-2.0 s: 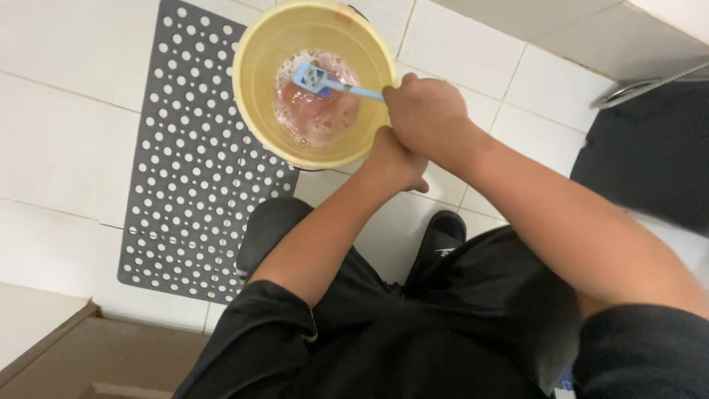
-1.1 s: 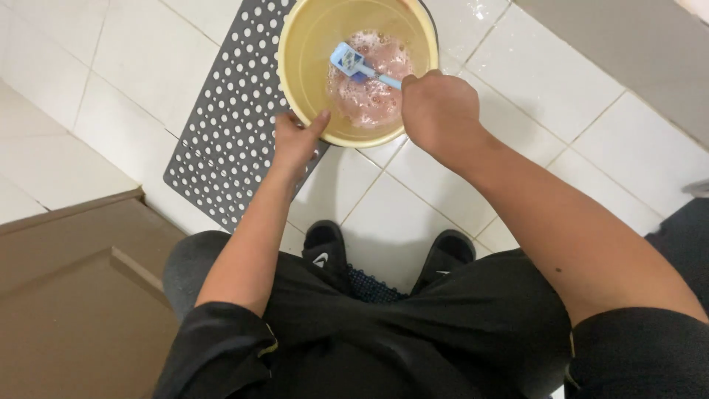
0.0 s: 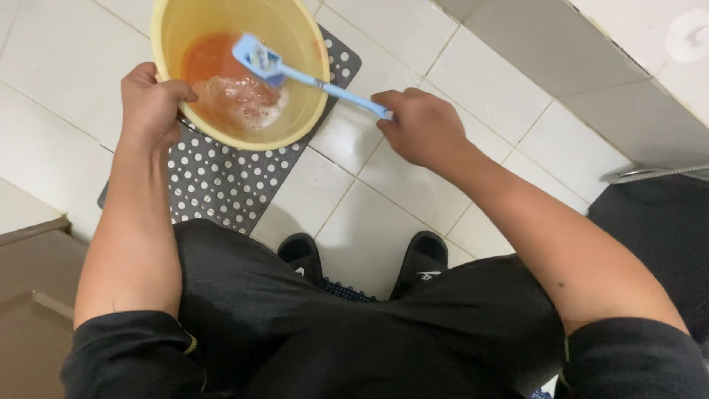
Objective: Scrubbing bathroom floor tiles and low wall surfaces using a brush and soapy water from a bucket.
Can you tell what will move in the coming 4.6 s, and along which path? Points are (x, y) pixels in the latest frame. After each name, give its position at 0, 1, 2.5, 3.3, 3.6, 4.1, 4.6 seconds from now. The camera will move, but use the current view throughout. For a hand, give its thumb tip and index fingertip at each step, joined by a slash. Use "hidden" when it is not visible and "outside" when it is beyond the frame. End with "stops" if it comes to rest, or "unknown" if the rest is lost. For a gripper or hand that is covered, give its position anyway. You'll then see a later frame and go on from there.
yellow plastic bucket: (240, 64) (220, 54) (201, 65) (210, 59) (219, 63) stops
blue long-handled scrub brush: (314, 82) (371, 44) (343, 48) (378, 49) (379, 85) (448, 121) (431, 126)
left hand: (190, 89)/(184, 71) (311, 87)/(287, 41) (335, 150)/(315, 94) (338, 157)/(321, 98) (345, 148)/(321, 91) (350, 142)/(331, 83) (349, 145)/(330, 86)
right hand: (384, 122)/(378, 101) (400, 102)/(404, 82) (360, 106)/(365, 88) (391, 104)/(399, 88) (411, 141)/(417, 122) (426, 186)/(442, 174) (418, 189)/(432, 179)

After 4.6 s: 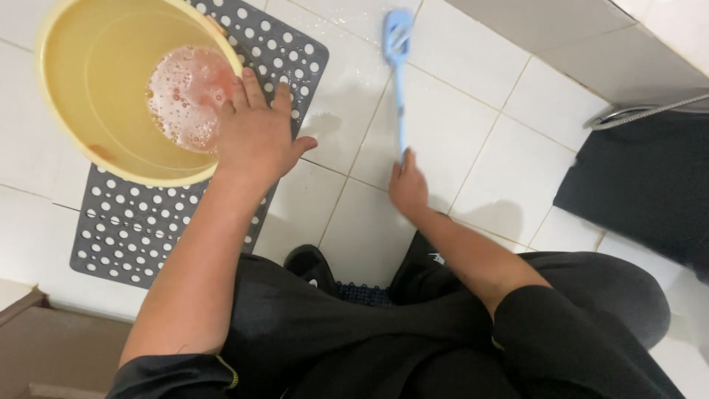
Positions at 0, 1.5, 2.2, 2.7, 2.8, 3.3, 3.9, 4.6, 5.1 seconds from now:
yellow plastic bucket: (142, 86) (127, 96) (103, 137) (103, 137) (103, 137) (110, 160) (111, 150) (128, 130) (151, 114)
blue long-handled scrub brush: (400, 98) (284, 32) (287, 14) outside outside outside (174, 151) (185, 136) outside
left hand: (315, 142)/(279, 82) (310, 137)/(274, 61) (269, 108)/(266, 53) (231, 210)/(215, 170) (227, 224)/(194, 182) (213, 200)/(164, 167) (238, 231)/(205, 205) (229, 200)/(222, 200) (200, 191)/(224, 186)
right hand: (400, 167)/(412, 153) (316, 98)/(321, 83) (346, 61)/(350, 39) (297, 19)/outside (302, 19)/outside (369, 7)/outside (233, 142)/(227, 139) (250, 112)/(237, 103) outside

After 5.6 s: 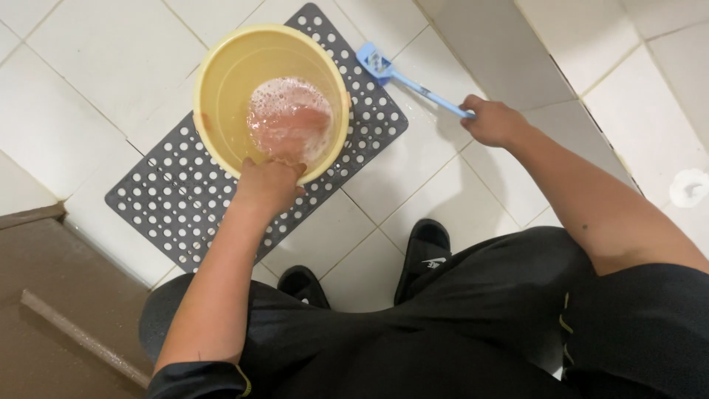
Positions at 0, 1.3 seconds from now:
yellow plastic bucket: (273, 105) (261, 123)
blue long-handled scrub brush: (419, 89) (453, 91)
left hand: (303, 192)/(300, 170) (311, 195)/(304, 186)
right hand: (468, 117)/(469, 105) (474, 140)/(483, 131)

